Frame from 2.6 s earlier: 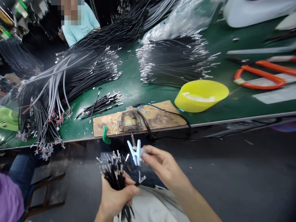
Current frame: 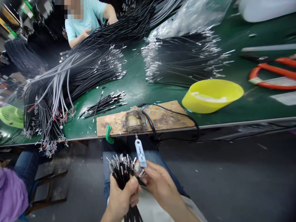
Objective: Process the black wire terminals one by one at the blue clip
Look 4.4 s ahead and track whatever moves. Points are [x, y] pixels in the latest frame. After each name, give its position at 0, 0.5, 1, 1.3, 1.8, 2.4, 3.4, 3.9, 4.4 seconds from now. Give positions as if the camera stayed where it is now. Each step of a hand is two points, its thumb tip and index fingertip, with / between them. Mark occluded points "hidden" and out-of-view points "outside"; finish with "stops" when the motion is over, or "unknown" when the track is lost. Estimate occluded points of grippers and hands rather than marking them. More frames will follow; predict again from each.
bundle of short black wires: [125, 181] [127, 181] [119, 180] [121, 181] [119, 183] [121, 181] [121, 182] [118, 179] [120, 173]
left hand: [134, 177]/[132, 180] [140, 178]/[137, 186] [128, 166]/[129, 176] [136, 179]/[134, 185] [131, 180]/[131, 188] [133, 177]/[130, 182] [132, 177]/[131, 183] [141, 183]/[135, 181] [142, 174]/[137, 175]
right hand: [140, 165]/[135, 172] [143, 169]/[146, 180] [140, 176]/[139, 173] [143, 178]/[142, 182] [141, 166]/[139, 171] [140, 174]/[141, 181] [140, 170]/[137, 169] [140, 144]/[139, 154] [133, 141]/[142, 153]

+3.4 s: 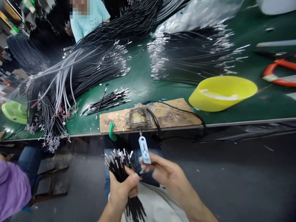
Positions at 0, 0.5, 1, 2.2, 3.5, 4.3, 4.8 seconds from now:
bundle of short black wires: [123, 177] [121, 174] [123, 169] [129, 184] [127, 178] [123, 169] [122, 176]
left hand: [136, 172]/[133, 179] [144, 179]/[137, 176] [145, 170]/[140, 171] [142, 181]/[143, 185] [152, 182]/[147, 190] [147, 169]/[144, 173] [143, 177]/[140, 176]
right hand: [144, 166]/[140, 165] [144, 140]/[143, 151] [137, 138]/[146, 150] [149, 172]/[148, 182] [152, 173]/[148, 175] [139, 135]/[146, 148] [155, 144]/[161, 160]

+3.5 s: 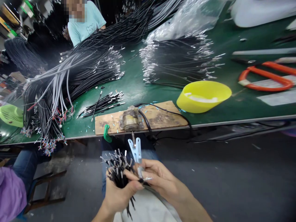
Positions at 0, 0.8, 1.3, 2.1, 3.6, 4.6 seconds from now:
bundle of short black wires: [120, 178] [116, 170] [117, 177] [122, 182] stops
left hand: [142, 181]/[139, 190] [139, 170]/[136, 173] [136, 177]/[133, 176] [137, 180]/[131, 178] [135, 172]/[133, 184] [140, 179]/[135, 189]
right hand: [142, 173]/[140, 175] [131, 137]/[138, 149] [146, 145]/[152, 160] [137, 168]/[140, 180] [135, 167]/[142, 181] [140, 169]/[145, 182]

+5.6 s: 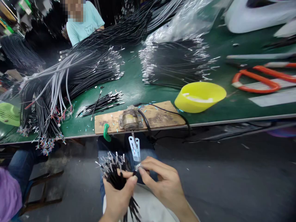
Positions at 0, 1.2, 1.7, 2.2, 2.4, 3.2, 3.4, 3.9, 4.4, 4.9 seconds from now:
bundle of short black wires: [118, 181] [120, 179] [119, 181] [120, 182] [120, 181] [116, 181] [118, 180] [115, 179] [114, 171] [115, 174]
left hand: [133, 174]/[133, 179] [132, 173]/[132, 178] [133, 174]/[130, 177] [134, 177]/[132, 178] [135, 179]/[128, 177] [127, 174]/[129, 179] [131, 177]/[131, 185] [137, 181]/[135, 183] [135, 169]/[135, 172] [137, 174]/[134, 174]
right hand: [141, 165]/[141, 175] [139, 166]/[140, 176] [140, 169]/[141, 164] [146, 163]/[143, 159] [139, 168]/[138, 169] [131, 171]/[129, 175] [134, 175]/[140, 187] [136, 149]/[144, 160] [131, 135]/[137, 149] [141, 137]/[142, 155]

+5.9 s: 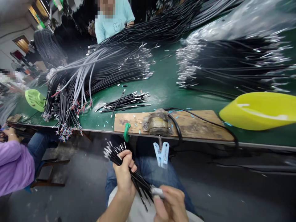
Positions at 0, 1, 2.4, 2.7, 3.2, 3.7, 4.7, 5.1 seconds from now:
bundle of short black wires: [128, 168] [134, 178] [138, 169] [130, 171] [133, 165] [131, 167] [136, 170] [143, 179]
left hand: [133, 153]/[130, 152] [150, 178]/[146, 180] [161, 177]/[154, 177] [159, 181]/[153, 182] [159, 174]/[153, 173] [156, 173]/[152, 172] [162, 179]/[160, 181] [159, 188]/[160, 187]
right hand: [155, 194]/[154, 195] [155, 170]/[155, 181] [161, 167]/[152, 167] [166, 138]/[159, 153] [174, 136]/[152, 146] [172, 139]/[149, 147] [176, 148]/[161, 153] [163, 174]/[163, 176]

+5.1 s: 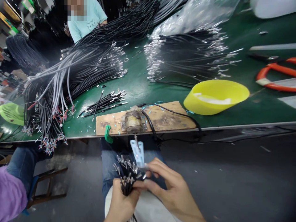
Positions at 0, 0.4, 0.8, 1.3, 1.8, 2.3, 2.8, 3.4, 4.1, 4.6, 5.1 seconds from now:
bundle of short black wires: [127, 182] [127, 189] [124, 187] [123, 182] [127, 184] [125, 183] [125, 184] [121, 183] [121, 180] [114, 177] [116, 174]
left hand: [143, 187]/[145, 185] [135, 190]/[142, 195] [130, 178]/[132, 185] [132, 169]/[131, 189] [136, 178]/[137, 182] [129, 174]/[133, 178] [132, 178]/[130, 176] [130, 175]/[131, 184] [131, 175]/[134, 190] [138, 177]/[137, 179] [138, 176]/[136, 183]
right hand: [141, 174]/[142, 176] [138, 176]/[143, 188] [136, 174]/[141, 189] [139, 169]/[136, 177] [141, 169]/[144, 183] [142, 171]/[143, 184] [139, 171]/[137, 183] [136, 172]/[134, 178] [140, 179]/[139, 180] [140, 140]/[127, 149] [134, 139]/[136, 151]

